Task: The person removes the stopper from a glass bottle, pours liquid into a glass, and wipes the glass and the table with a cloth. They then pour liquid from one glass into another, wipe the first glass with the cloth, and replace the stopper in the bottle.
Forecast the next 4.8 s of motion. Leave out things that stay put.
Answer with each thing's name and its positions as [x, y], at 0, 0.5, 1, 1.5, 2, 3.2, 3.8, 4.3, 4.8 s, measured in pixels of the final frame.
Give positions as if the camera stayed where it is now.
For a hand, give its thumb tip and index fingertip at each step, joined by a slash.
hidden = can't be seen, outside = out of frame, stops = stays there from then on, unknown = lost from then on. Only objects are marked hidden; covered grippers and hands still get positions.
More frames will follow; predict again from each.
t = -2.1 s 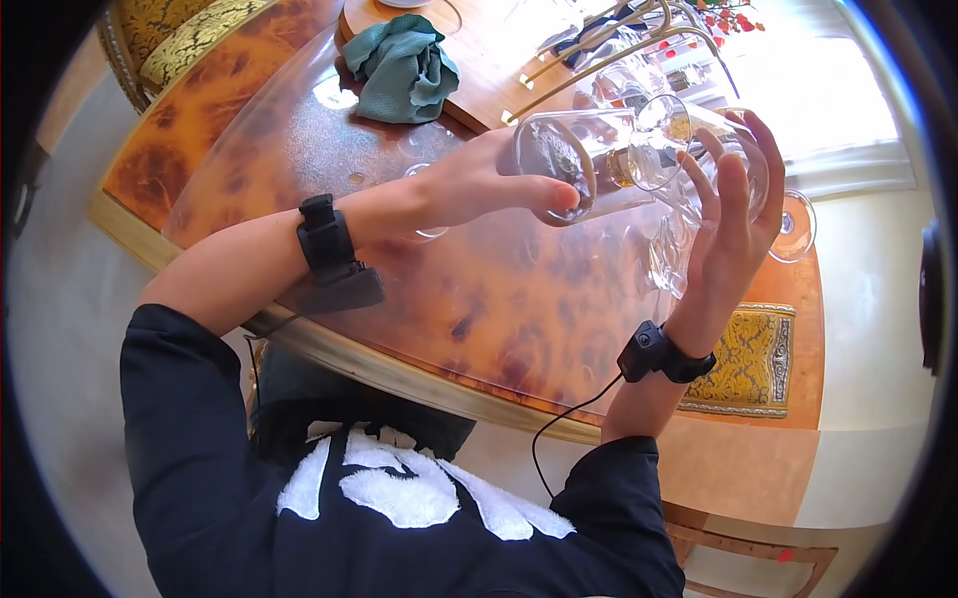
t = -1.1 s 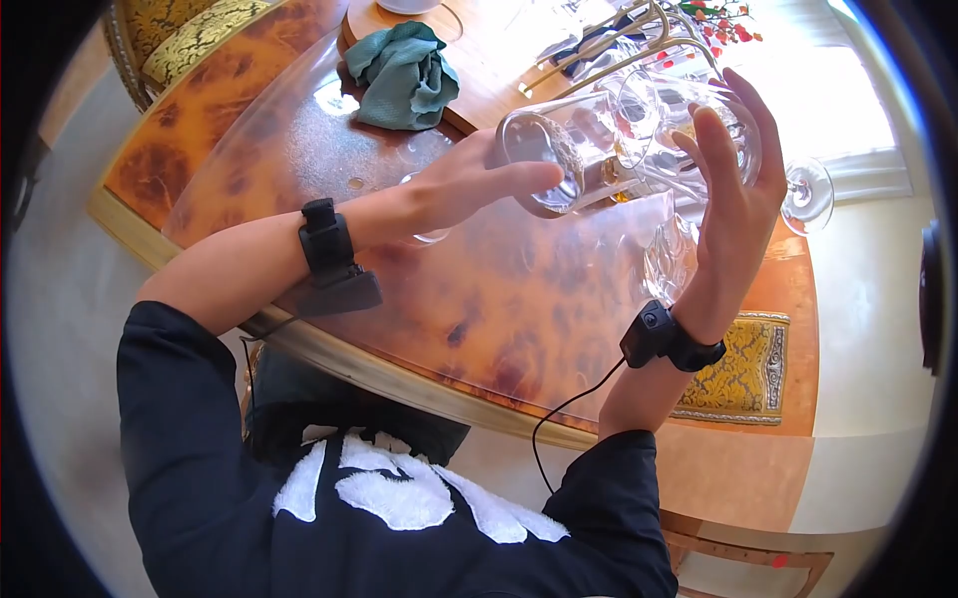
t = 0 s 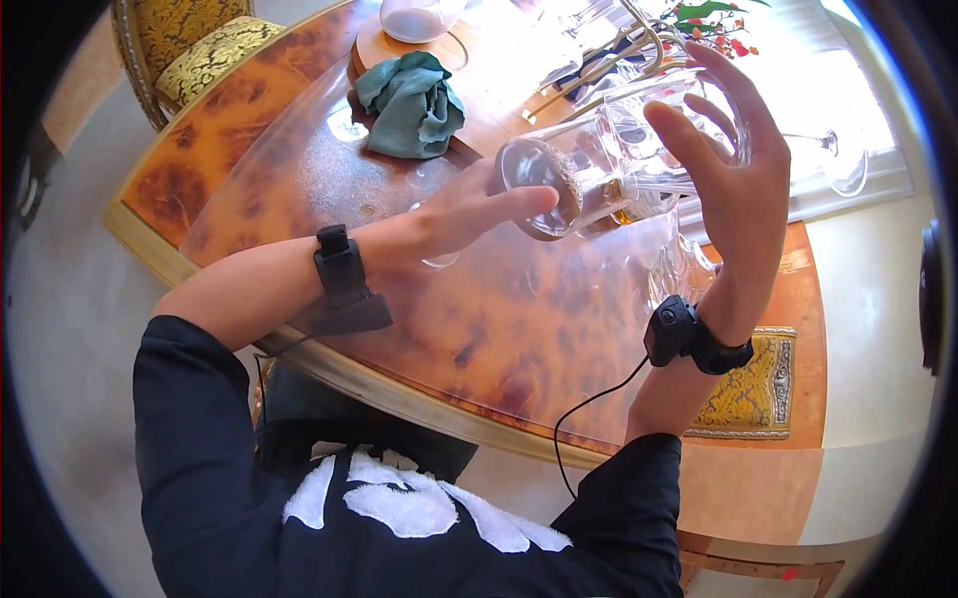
large clear wine glass: [542, 184] [544, 181] [551, 181] [540, 146] [523, 104] [652, 141] [684, 150] stops
large clear wine glass: [695, 132] [694, 143] [659, 260] [610, 241] [595, 229] [567, 210] [570, 212] stops
left hand: [558, 202]/[561, 177] [559, 201]/[561, 175] [557, 199]/[559, 183] [528, 180]/[539, 140] [529, 112]/[506, 70] [650, 206]/[645, 95] [670, 209]/[690, 108] stops
right hand: [648, 115]/[693, 52] [701, 115]/[718, 72] [705, 263]/[653, 218] [670, 245]/[613, 209] [653, 248]/[588, 207] [546, 255]/[529, 273] [551, 256]/[529, 272] stops

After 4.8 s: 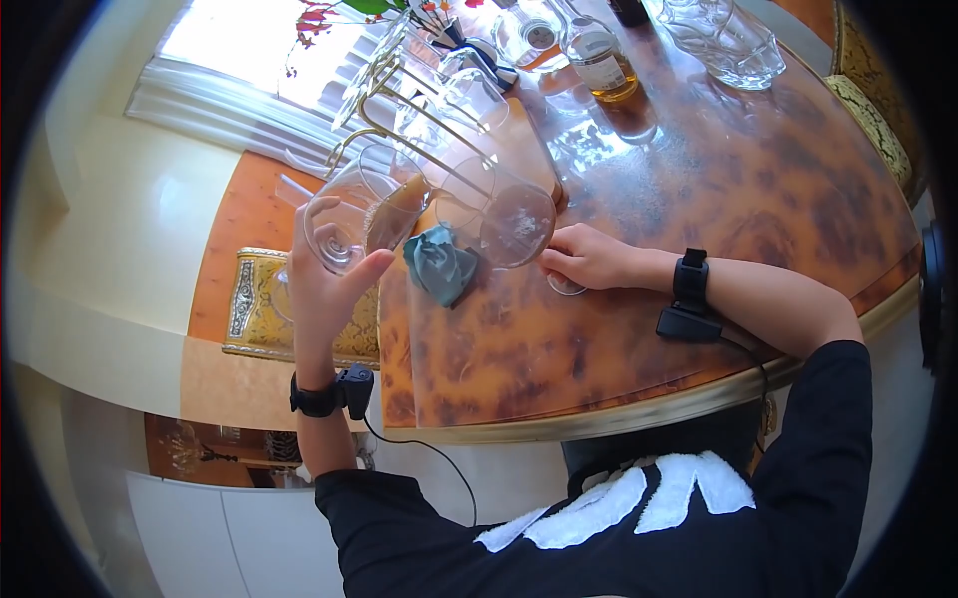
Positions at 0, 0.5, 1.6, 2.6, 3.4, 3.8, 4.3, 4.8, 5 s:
large clear wine glass: [356, 221] [329, 213] [327, 205] [358, 189] [353, 168] [316, 216] [331, 308] [348, 307] [372, 280]
large clear wine glass: [509, 218] [509, 219] [508, 218] [509, 217] [508, 217] [513, 204] [526, 201] [534, 197] [536, 198]
left hand: [391, 251]/[340, 204] [369, 238]/[317, 194] [362, 227]/[307, 181] [405, 229]/[327, 146] [386, 210]/[328, 102] [360, 232]/[301, 185] [330, 325]/[330, 293] [344, 324]/[349, 287] [372, 298]/[382, 253]

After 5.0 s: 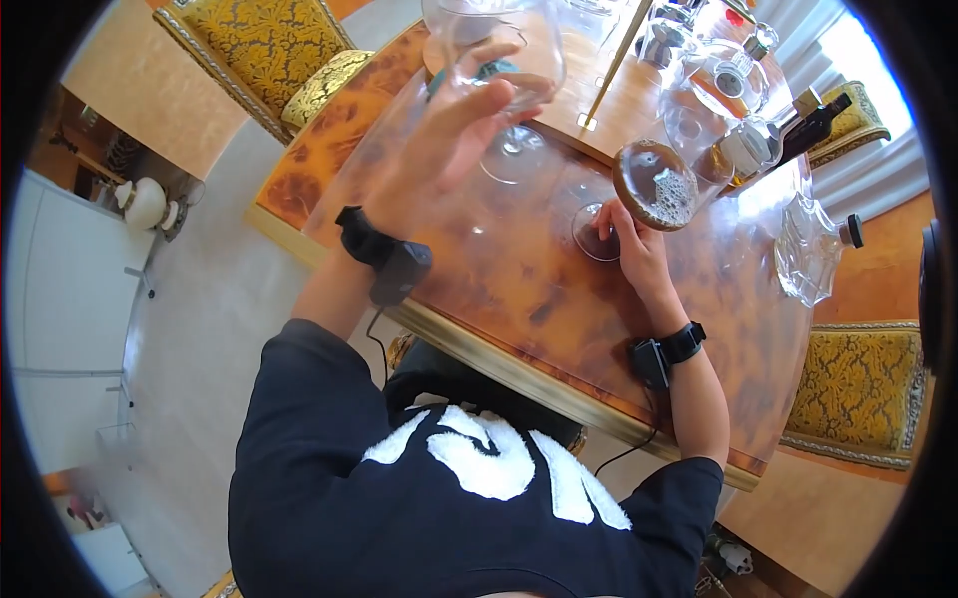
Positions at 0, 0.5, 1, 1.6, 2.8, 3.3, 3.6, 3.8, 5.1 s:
large clear wine glass: [495, 63] [614, 164] [624, 166] stops
large clear wine glass: [659, 176] [707, 172] stops
teal cloth: [476, 82] [476, 82] [476, 82] [480, 111] [512, 202] [390, 157] [483, 249] [488, 267] [686, 332]
left hand: [495, 83]/[518, 50] [615, 203]/[620, 141] [570, 209]/[589, 132] [461, 126]/[487, 101] [503, 242]/[546, 211] [380, 188]/[419, 159] [460, 277]/[510, 261] [461, 296]/[514, 286] [580, 306]/[588, 203]
right hand: [617, 201]/[606, 226] [661, 191]/[645, 212] [658, 196]/[642, 205] [657, 193]/[643, 211] [656, 191]/[640, 209] [656, 193]/[639, 208] [658, 193]/[641, 209] [651, 195]/[640, 203] [670, 345]/[697, 311]

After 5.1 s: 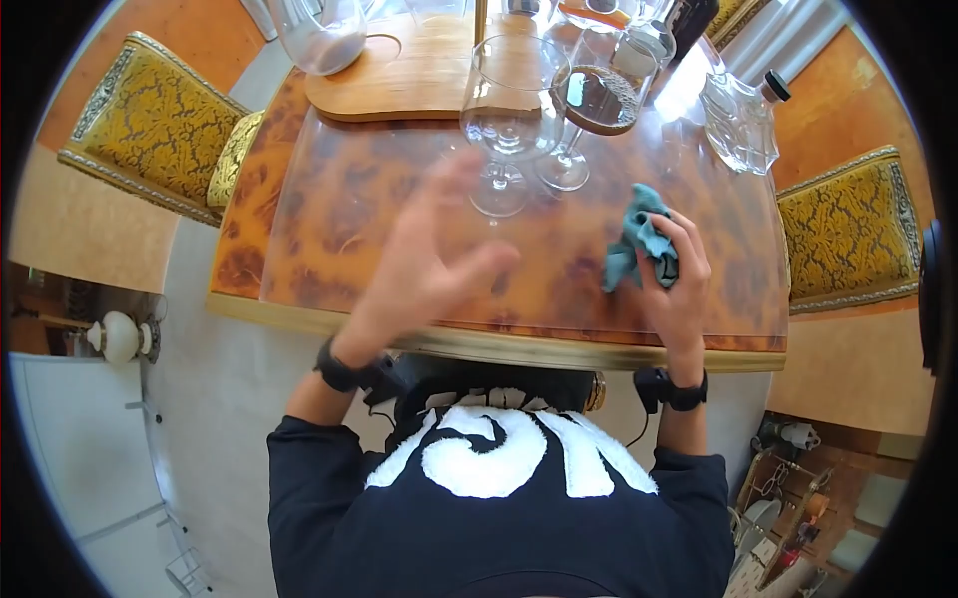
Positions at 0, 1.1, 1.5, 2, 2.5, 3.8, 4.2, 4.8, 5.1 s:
large clear wine glass: [510, 117] [509, 171] [391, 135] [393, 182] [316, 176] [264, 213] [249, 232] [246, 245] [258, 234]
teal cloth: [641, 242] [535, 215] [576, 203] [466, 253] [518, 213] [507, 233] [576, 200] [559, 128] [590, 131]
left hand: [519, 259]/[488, 163] [531, 241]/[468, 129] [423, 179]/[374, 112] [421, 241]/[381, 150] [327, 221]/[312, 149] [275, 241]/[246, 191] [260, 259]/[233, 211] [256, 278]/[228, 227] unknown
right hand: [632, 261]/[643, 219] [572, 193]/[538, 167] [590, 205]/[584, 177] [473, 273]/[475, 225] [534, 222]/[516, 224] [505, 299]/[486, 252] [614, 225]/[597, 205] [577, 124]/[551, 128] [618, 149]/[589, 142]

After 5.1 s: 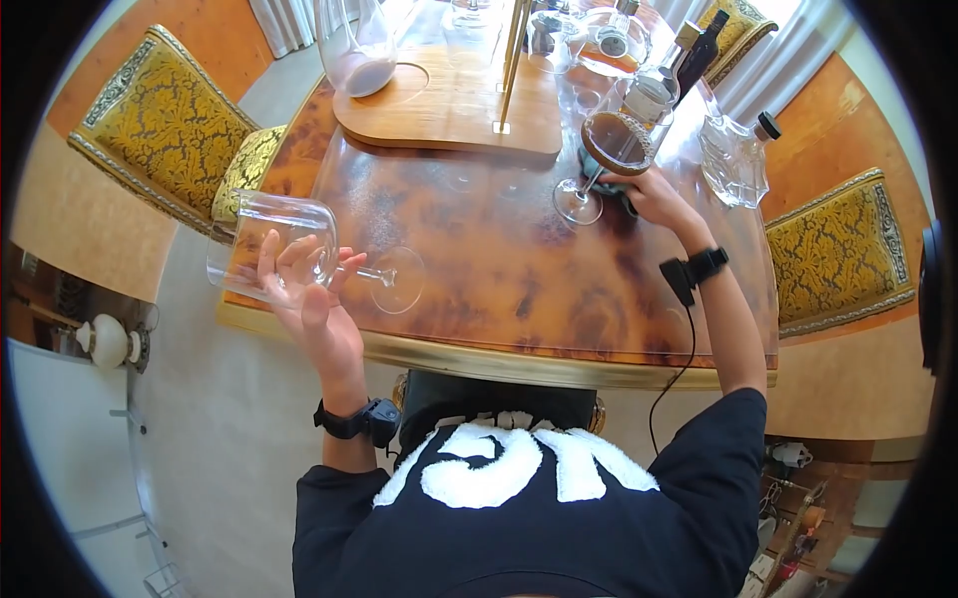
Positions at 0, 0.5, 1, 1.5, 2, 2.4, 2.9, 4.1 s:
large clear wine glass: [308, 242] [334, 226] [346, 183] [381, 122] [421, 105] [420, 110] [485, 114] [467, 146]
large clear wine glass: [620, 135] [620, 135] [620, 135] [620, 135] [620, 135] [620, 135] [628, 130] [606, 78]
teal cloth: [603, 170] [624, 192] [543, 260] [491, 269] stops
right hand: [627, 187]/[602, 180] [651, 216]/[653, 179] [558, 308]/[540, 284] [638, 275]/[637, 244] [728, 231]/[739, 207] [667, 177]/[693, 137] [613, 168]/[645, 104] [614, 120]/[622, 12]

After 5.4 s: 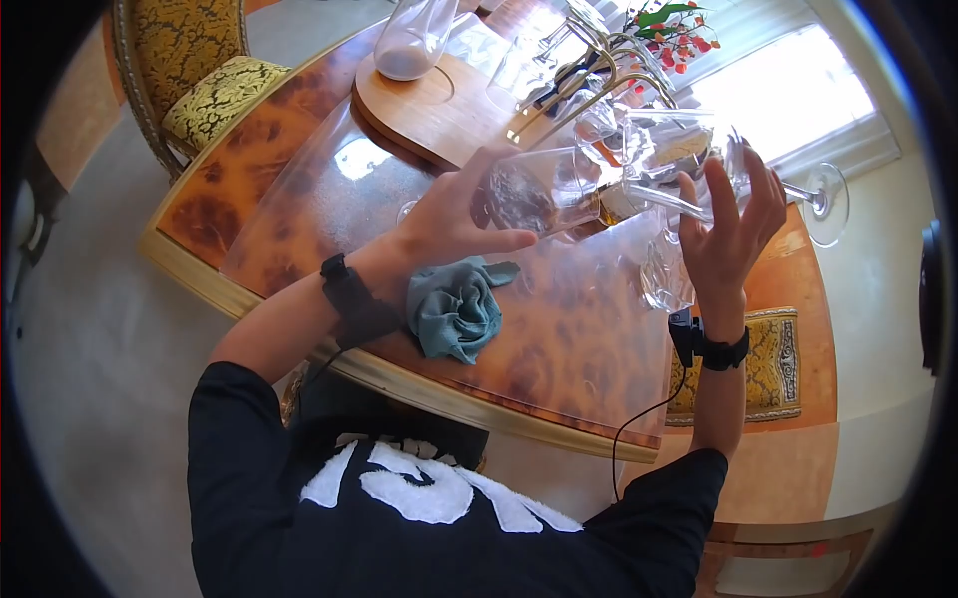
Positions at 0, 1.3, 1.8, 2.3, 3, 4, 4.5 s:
large clear wine glass: [524, 196] [508, 153] [614, 173] [643, 169] [681, 177] [700, 213] [633, 152]
large clear wine glass: [700, 170] [604, 244] [610, 247] stops
left hand: [527, 243]/[518, 155] [518, 188]/[493, 120] [596, 220]/[625, 124] [622, 204]/[660, 127] [658, 208]/[704, 145] [673, 228]/[729, 203] [628, 213]/[638, 102]
right hand: [691, 183]/[696, 146] [584, 269]/[629, 235] [591, 281]/[633, 243] [601, 289]/[639, 249] [601, 286]/[644, 251] [596, 286]/[636, 247] [597, 278]/[640, 241]

